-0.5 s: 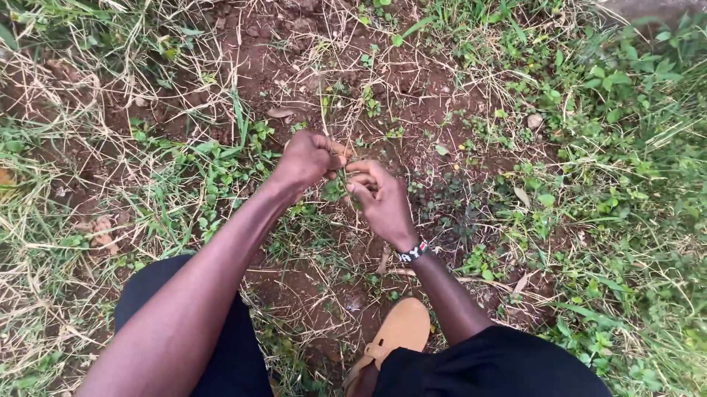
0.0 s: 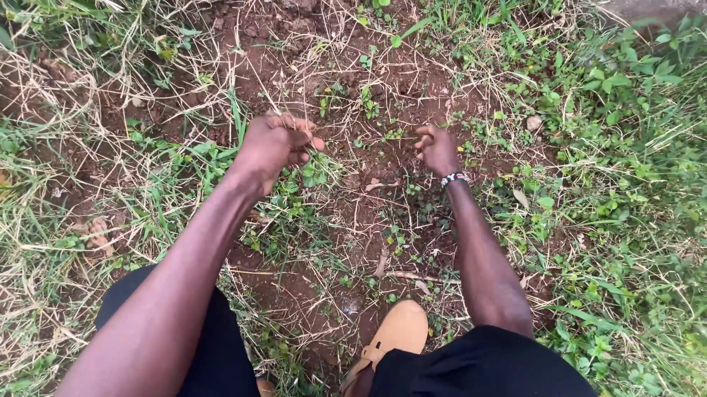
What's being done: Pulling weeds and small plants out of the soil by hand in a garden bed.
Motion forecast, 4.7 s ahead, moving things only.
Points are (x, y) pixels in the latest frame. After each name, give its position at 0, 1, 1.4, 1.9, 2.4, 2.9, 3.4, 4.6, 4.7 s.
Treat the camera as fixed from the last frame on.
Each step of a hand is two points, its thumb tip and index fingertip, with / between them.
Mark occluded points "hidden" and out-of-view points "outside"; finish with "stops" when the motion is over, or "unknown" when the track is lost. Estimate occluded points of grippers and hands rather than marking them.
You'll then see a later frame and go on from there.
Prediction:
bunch of leafy green weeds with dry stems: (315, 163) (318, 164) (343, 168) (357, 176) (357, 170) (375, 181) (396, 285) (238, 359) (242, 348)
left hand: (302, 132)/(309, 130) (307, 130)/(315, 131) (331, 139)/(339, 133) (358, 149)/(358, 150) (355, 134)/(359, 136) (385, 152)/(388, 154) (375, 260)/(388, 256) (211, 357)/(223, 321) (217, 355)/(217, 331)
right hand: (428, 137)/(415, 131) (426, 110)/(426, 119) (386, 144)/(378, 137) (368, 155)/(369, 157) (374, 163)/(373, 152) (385, 183)/(385, 178) (477, 247)/(470, 245) outside (221, 387)/outside

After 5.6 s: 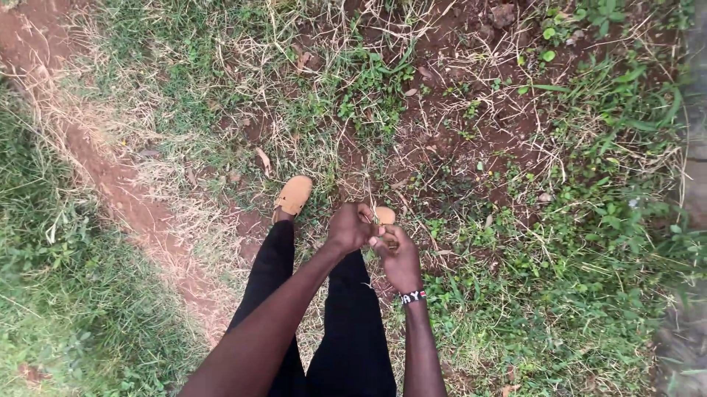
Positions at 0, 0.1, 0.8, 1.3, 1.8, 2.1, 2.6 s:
bunch of leafy green weeds with dry stems: (378, 229) (383, 234) (356, 228) (386, 205) hidden hidden hidden
left hand: (382, 231)/(372, 224) (382, 237)/(374, 228) (355, 216)/(354, 211) (382, 192)/(386, 191) (425, 89)/(423, 69) (299, 219)/(290, 227) (350, 251)/(339, 237)
right hand: (373, 241)/(378, 231) (375, 244)/(379, 232) (375, 271)/(376, 260) (387, 321)/(392, 309) (402, 343)/(402, 331) (394, 346)/(394, 336) (463, 339)/(465, 329)

